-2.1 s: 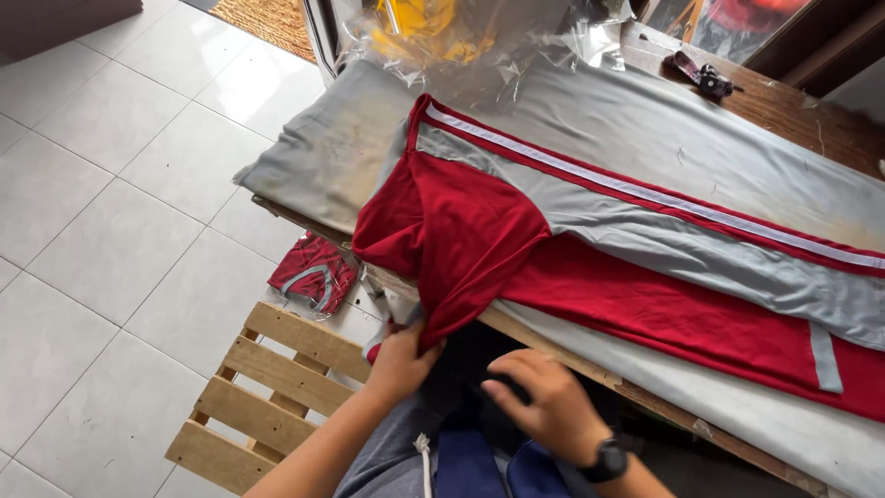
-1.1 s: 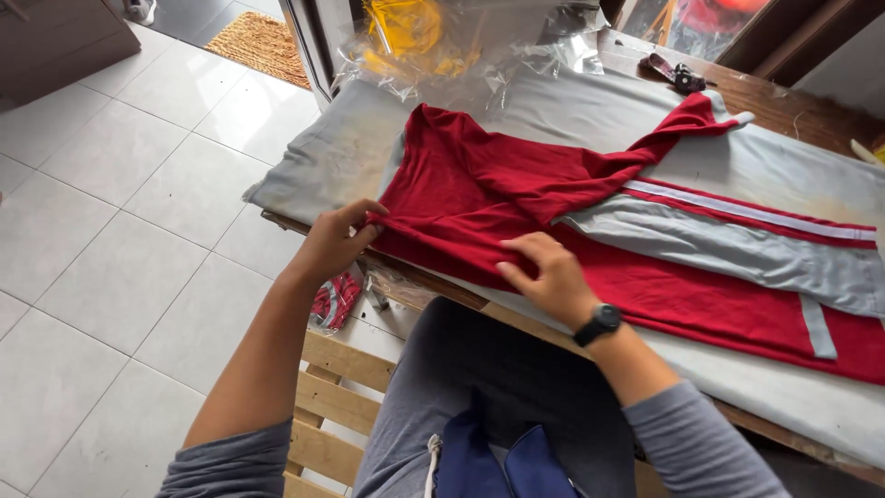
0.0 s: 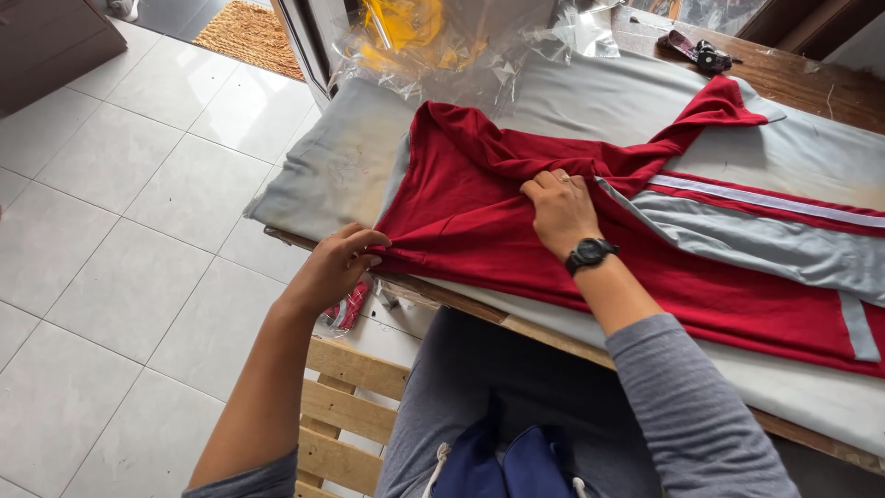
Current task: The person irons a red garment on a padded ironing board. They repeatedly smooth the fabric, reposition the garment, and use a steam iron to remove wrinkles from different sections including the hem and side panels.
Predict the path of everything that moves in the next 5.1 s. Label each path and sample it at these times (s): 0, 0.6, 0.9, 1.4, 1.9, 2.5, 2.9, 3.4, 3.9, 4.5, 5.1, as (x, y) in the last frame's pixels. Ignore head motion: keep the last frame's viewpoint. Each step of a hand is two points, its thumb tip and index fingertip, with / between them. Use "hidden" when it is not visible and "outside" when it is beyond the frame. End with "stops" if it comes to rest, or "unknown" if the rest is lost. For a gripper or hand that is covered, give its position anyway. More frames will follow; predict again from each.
red and grey long-sleeved shirt: (622, 232) (627, 232) (629, 231) (624, 239) (626, 233) (630, 239) (632, 237) (636, 244) (637, 241) (654, 243) (647, 238)
left hand: (379, 260)/(393, 246) (374, 251)/(390, 231) (398, 267)/(441, 244) (522, 241)/(525, 229) (571, 198)/(567, 186) (588, 228)/(593, 206) (560, 269)/(568, 201) (481, 263)/(487, 203) (374, 255)/(392, 239) (449, 264)/(455, 224) (516, 237)/(510, 189)
right hand: (536, 200)/(531, 196) (549, 185)/(548, 186) (497, 238)/(512, 200) (644, 228)/(646, 210) (685, 189)/(683, 187) (669, 226)/(685, 216) (741, 291)/(777, 260) (812, 286)/(841, 290) (844, 284)/(870, 282) (792, 276)/(854, 278) (780, 285)/(816, 261)

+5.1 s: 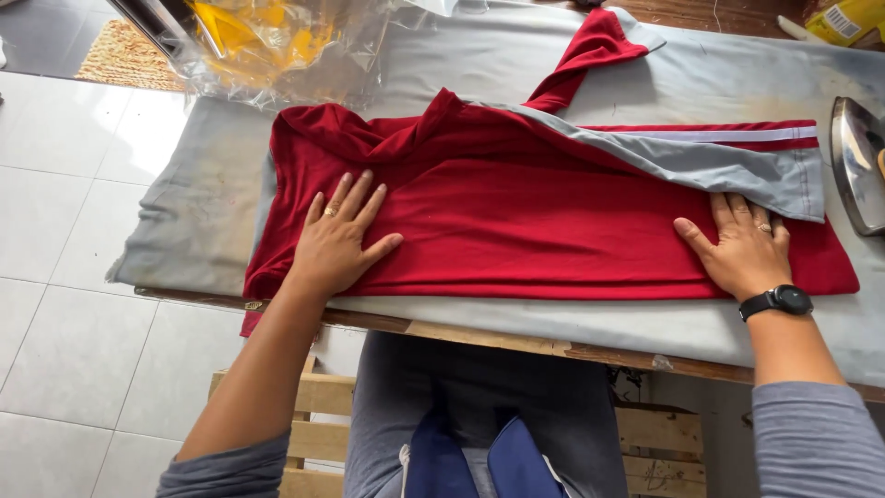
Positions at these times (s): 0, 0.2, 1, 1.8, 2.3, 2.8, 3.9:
red and grey long-sleeved shirt: (536, 205) (535, 206) (532, 217) (528, 217) (529, 213) (530, 225) (509, 238)
left hand: (399, 237)/(384, 186) (376, 166)/(367, 136) (408, 212)/(435, 180) (483, 140)/(467, 131) (489, 98)/(486, 90) (300, 164)/(268, 156) (288, 137)/(286, 122)
right hand: (677, 224)/(713, 188) (673, 193)/(700, 170) (763, 207)/(742, 192) (702, 185)/(724, 153) (624, 210)/(676, 163) (625, 212)/(674, 166) (801, 165)/(797, 159)

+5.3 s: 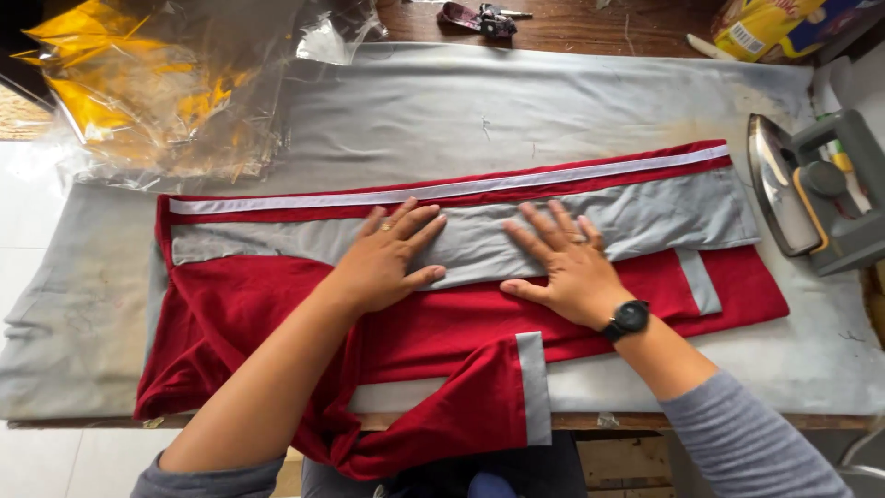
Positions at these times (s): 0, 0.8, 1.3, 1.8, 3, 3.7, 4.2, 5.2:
red and grey long-sleeved shirt: (459, 284) (432, 294) (416, 292) stops
grey steam iron: (813, 190) (813, 190) (813, 190) (646, 159) (372, 254) (383, 240) (506, 247) (750, 182)
left hand: (436, 271)/(440, 225) (401, 303)/(394, 206) (396, 310)/(389, 206) (400, 305)/(376, 192) (228, 224)/(231, 187) (208, 227)/(211, 184) (373, 204)/(377, 185) (383, 215)/(365, 171)
right hand: (512, 288)/(520, 223) (749, 242)/(728, 230) (750, 161)/(852, 119) (629, 146)/(652, 131) (348, 260)/(385, 215) (357, 247)/(394, 201) (487, 258)/(525, 223) (714, 172)/(773, 155)

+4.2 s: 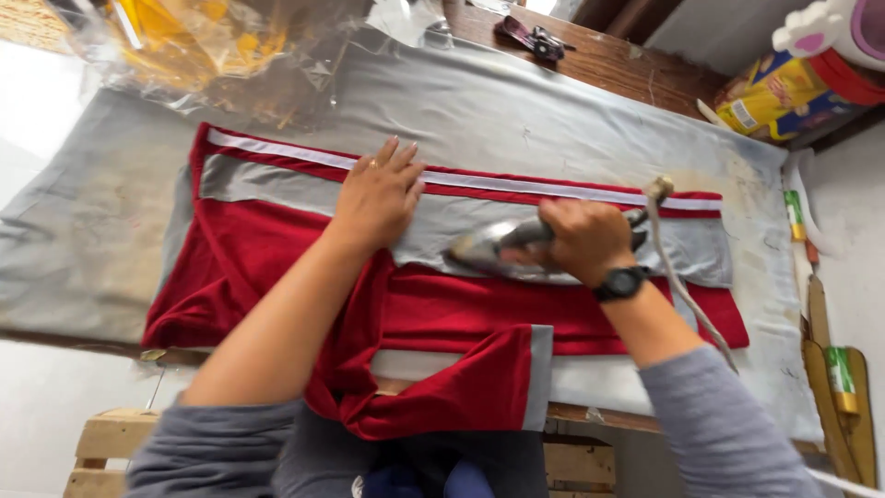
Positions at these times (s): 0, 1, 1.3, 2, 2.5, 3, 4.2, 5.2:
grey steam iron: (532, 246) (734, 231) (655, 204) (673, 253) (590, 224) (516, 209) (513, 247) (620, 253)
left hand: (410, 184)/(415, 166) (423, 195)/(408, 151) (421, 195)/(407, 150) (422, 197)/(405, 151) (425, 199)/(405, 148) (328, 202)/(316, 153) (287, 184)/(283, 148) (281, 181)/(273, 138)
right hand: (511, 253)/(553, 227) (707, 216)/(753, 212) (629, 193)/(678, 187) (663, 254)/(715, 238) (566, 225)/(621, 208) (487, 206)/(541, 187) (497, 257)/(536, 225) (601, 260)/(639, 235)

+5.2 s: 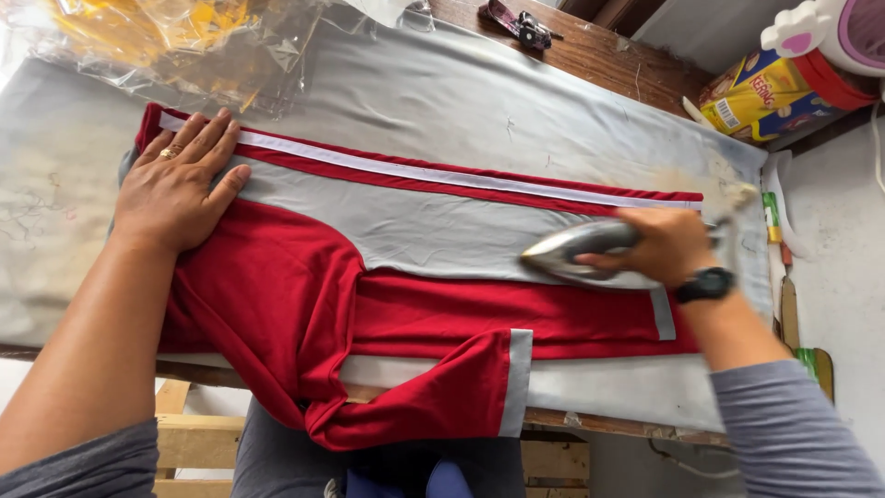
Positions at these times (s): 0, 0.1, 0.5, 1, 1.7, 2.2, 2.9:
grey steam iron: (603, 253) (529, 245) (546, 231) (767, 283) (756, 314) stops
left hand: (244, 168)/(236, 120) (243, 167)/(236, 121) (243, 170)/(235, 123) (258, 185)/(238, 123) (264, 187)/(243, 126) (268, 191)/(244, 127) (191, 152)/(209, 149)
right hand: (584, 259)/(623, 234) (508, 254)/(554, 226) (518, 202)/(549, 205) (762, 236)/(828, 264) (503, 355)/(511, 304) (560, 453)/(556, 427) (594, 226)/(617, 212)

